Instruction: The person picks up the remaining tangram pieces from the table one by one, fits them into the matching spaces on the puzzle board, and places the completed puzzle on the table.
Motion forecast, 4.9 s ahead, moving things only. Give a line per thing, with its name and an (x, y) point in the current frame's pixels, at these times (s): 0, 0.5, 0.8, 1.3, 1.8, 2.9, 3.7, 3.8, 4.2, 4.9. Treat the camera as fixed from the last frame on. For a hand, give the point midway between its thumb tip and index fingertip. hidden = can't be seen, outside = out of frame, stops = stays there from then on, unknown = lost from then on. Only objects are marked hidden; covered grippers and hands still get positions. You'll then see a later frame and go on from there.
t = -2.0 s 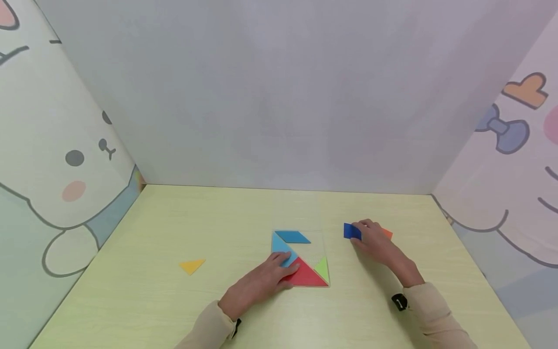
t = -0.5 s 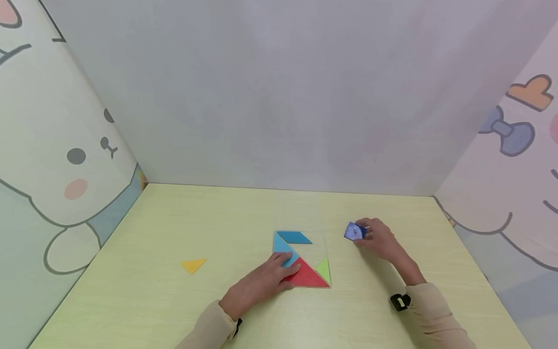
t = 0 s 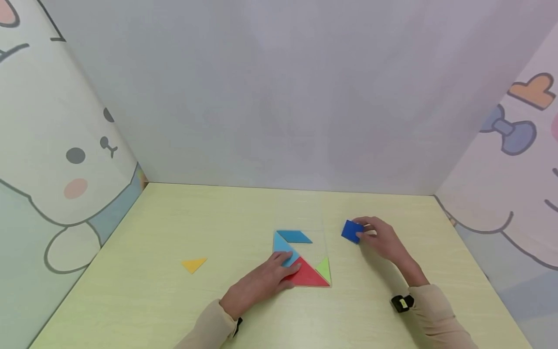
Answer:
dark blue square tangram piece: (352, 232) (343, 235) (339, 236) (330, 241) (324, 248) (317, 254) stops
right hand: (359, 230) (348, 233) (343, 234) (333, 239) (326, 245) (317, 250) (313, 255) (312, 257) (313, 260) (314, 264)

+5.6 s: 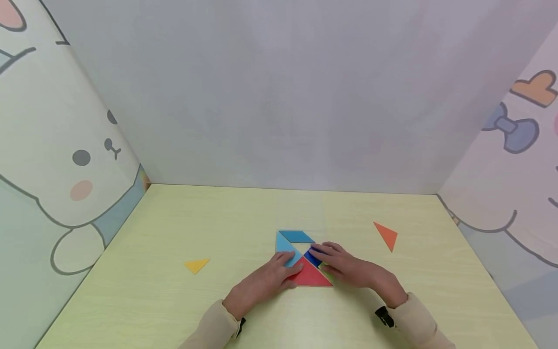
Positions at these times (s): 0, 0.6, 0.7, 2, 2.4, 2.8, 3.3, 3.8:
left hand: (300, 279) (300, 279) (300, 279) (300, 278) (300, 278) (300, 279) (299, 278) (283, 265)
right hand: (319, 265) (326, 271) (326, 272) (319, 272) (320, 280) stops

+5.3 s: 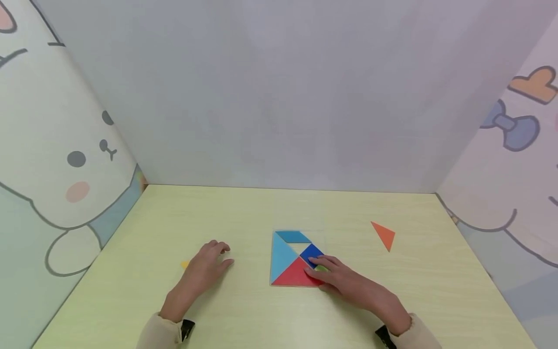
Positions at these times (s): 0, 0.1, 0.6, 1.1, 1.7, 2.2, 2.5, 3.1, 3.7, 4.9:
small yellow triangle tangram piece: (188, 265) (188, 265) (188, 265) (188, 265) (194, 263) (194, 264) (193, 264) (193, 263) (194, 261) (217, 251)
left hand: (228, 262) (226, 261) (216, 262) (206, 262) (197, 266) (193, 269) (192, 269) (193, 268) (192, 263) (216, 253)

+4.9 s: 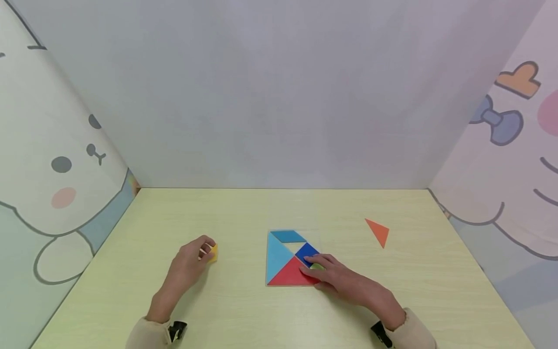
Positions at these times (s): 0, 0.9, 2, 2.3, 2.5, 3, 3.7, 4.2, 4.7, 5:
small yellow triangle tangram piece: (211, 253) (232, 245) (256, 241) (261, 240) (266, 240) (272, 240) (278, 241) (282, 241) (287, 242) (289, 244)
left hand: (210, 255) (232, 248) (259, 244) (264, 243) (269, 241) (275, 240) (281, 241) (285, 241) (290, 243) (291, 246)

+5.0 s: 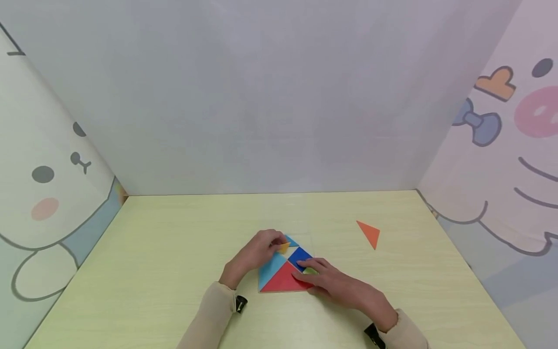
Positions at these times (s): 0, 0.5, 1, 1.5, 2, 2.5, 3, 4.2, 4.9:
left hand: (285, 250) (286, 252) (288, 253) (289, 252) (291, 251) (291, 254) (292, 253) (294, 266) (294, 266)
right hand: (302, 287) (302, 287) (303, 287) (303, 287) (303, 287) (303, 286) (302, 286) (300, 285) (308, 275)

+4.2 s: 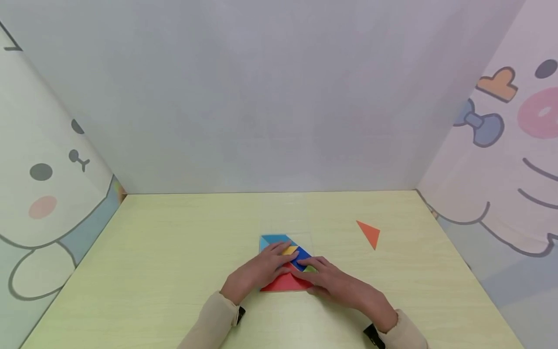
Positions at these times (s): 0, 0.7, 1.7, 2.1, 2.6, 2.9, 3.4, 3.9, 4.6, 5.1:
right hand: (300, 285) (308, 275) (323, 258) (330, 251) (340, 244) (344, 242) (353, 239) (362, 235) (370, 235) (372, 235)

